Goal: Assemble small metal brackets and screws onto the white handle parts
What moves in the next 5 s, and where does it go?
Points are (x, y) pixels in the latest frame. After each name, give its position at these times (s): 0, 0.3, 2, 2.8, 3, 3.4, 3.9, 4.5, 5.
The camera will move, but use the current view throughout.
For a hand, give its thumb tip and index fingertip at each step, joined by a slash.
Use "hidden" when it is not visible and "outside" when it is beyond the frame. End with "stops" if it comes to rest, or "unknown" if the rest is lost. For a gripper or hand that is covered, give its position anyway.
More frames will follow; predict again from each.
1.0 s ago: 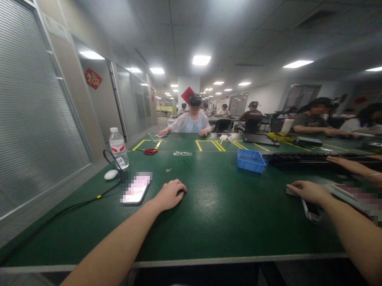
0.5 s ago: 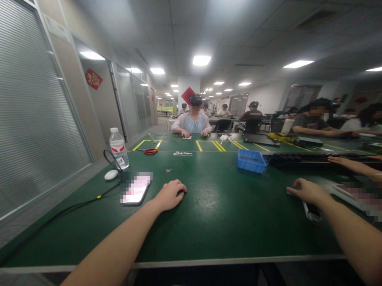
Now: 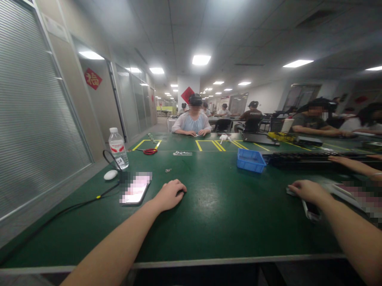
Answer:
white handle part with black inset: (312, 211) (312, 211) (307, 193) (297, 191) (299, 191) (303, 191) (259, 187) (193, 206) (195, 208)
bunch of small metal brackets and screws: (291, 191) (290, 191) (283, 189) stops
left hand: (182, 193)/(187, 193) (182, 194)/(187, 193) (183, 193)/(187, 193) (183, 193)/(187, 193) (183, 193)/(187, 193) (183, 193)/(187, 193) (183, 194)/(187, 193) (194, 197)/(197, 190) (196, 201)/(198, 194)
right hand: (289, 186)/(291, 190) (288, 187)/(292, 191) (302, 196)/(310, 196) (295, 187)/(296, 187) unknown

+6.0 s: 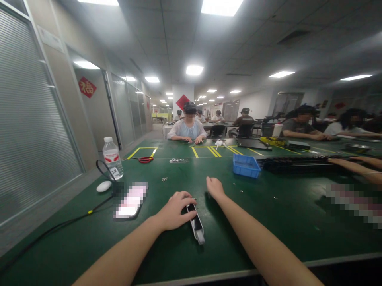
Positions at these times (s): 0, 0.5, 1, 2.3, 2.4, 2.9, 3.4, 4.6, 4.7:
white handle part with black inset: (195, 222) (196, 222) (196, 222) (198, 220) (206, 220) (213, 217) (211, 216) (192, 218) (192, 218)
bunch of small metal brackets and screws: (278, 194) (278, 194) (278, 194) (278, 194) (189, 192) (193, 190) (194, 190) (167, 193) (166, 194)
left hand: (196, 213)/(198, 205) (196, 213)/(198, 202) (196, 214)/(198, 204) (193, 197)/(190, 182) (194, 199)/(192, 183) (200, 192)/(197, 186) (198, 191)/(200, 186) (169, 195)/(171, 187) (170, 199)/(172, 189)
right hand: (207, 177)/(205, 185) (239, 175)/(237, 173) (219, 179)/(226, 182) (191, 220)/(193, 208) (201, 222)/(202, 208) (206, 217)/(208, 206) (203, 215)/(207, 204) (192, 196)/(195, 201) (192, 197)/(195, 201)

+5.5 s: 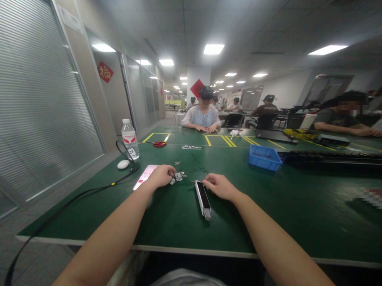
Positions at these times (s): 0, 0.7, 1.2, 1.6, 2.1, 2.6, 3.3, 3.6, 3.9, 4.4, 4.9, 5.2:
bunch of small metal brackets and screws: (177, 177) (178, 173) (171, 178) (180, 174) hidden hidden hidden (179, 174) (180, 175) (175, 175) (170, 175) (167, 175)
left hand: (169, 177)/(176, 173) (178, 173)/(180, 170) (171, 170)/(172, 170) (178, 172)/(181, 170) (181, 177)/(182, 179) (181, 178)/(183, 176) (180, 178)/(182, 176) (180, 177)/(181, 173) (181, 178)/(183, 169) (183, 180)/(188, 171) (187, 178)/(191, 173) (192, 180)/(195, 175)

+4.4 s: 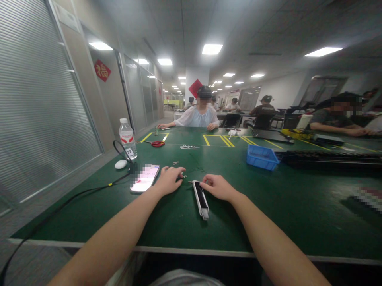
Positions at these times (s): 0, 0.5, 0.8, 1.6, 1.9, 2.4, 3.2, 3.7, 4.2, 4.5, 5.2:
bunch of small metal brackets and screws: (173, 175) (168, 175) stops
left hand: (181, 180)/(186, 171) (185, 178)/(189, 173) (190, 180)/(193, 175) (190, 179)/(192, 177) (190, 179)/(192, 178) (190, 179)/(193, 178) (190, 181)/(191, 182) (188, 186)/(190, 182) (190, 186)/(192, 182) stops
right hand: (200, 184)/(204, 187) (200, 184)/(204, 187) (200, 185)/(204, 187) (200, 184)/(204, 187) (201, 184)/(203, 187) (201, 184)/(203, 187) (194, 190)/(203, 193) stops

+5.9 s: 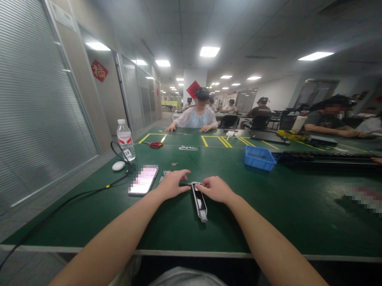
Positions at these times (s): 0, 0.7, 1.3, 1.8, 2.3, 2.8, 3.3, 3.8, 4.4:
small metal screw: hidden hidden hidden (194, 180) (195, 180) (197, 182) (204, 183) (202, 184) (200, 183)
left hand: (190, 188)/(191, 174) (186, 186)/(187, 168) (182, 181)/(187, 175) (195, 182)/(193, 173) (196, 182)/(194, 173) (196, 186)/(198, 180) (189, 188)/(193, 183) stops
right hand: (196, 185)/(204, 193) (198, 182)/(203, 189) (199, 182)/(203, 187) (195, 184)/(194, 182) (196, 182)/(196, 181) (197, 186)/(196, 184) (207, 183)/(207, 183) (203, 185)/(202, 185) (202, 185)/(201, 184)

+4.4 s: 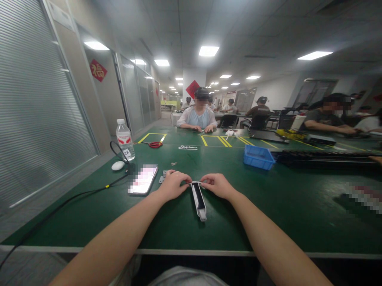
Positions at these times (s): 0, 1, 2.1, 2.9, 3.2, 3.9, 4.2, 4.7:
left hand: (188, 185)/(192, 184) (191, 185)/(192, 184) (180, 182)/(181, 167) (182, 183)/(188, 177) (182, 182)/(188, 178) (185, 181)/(189, 177) stops

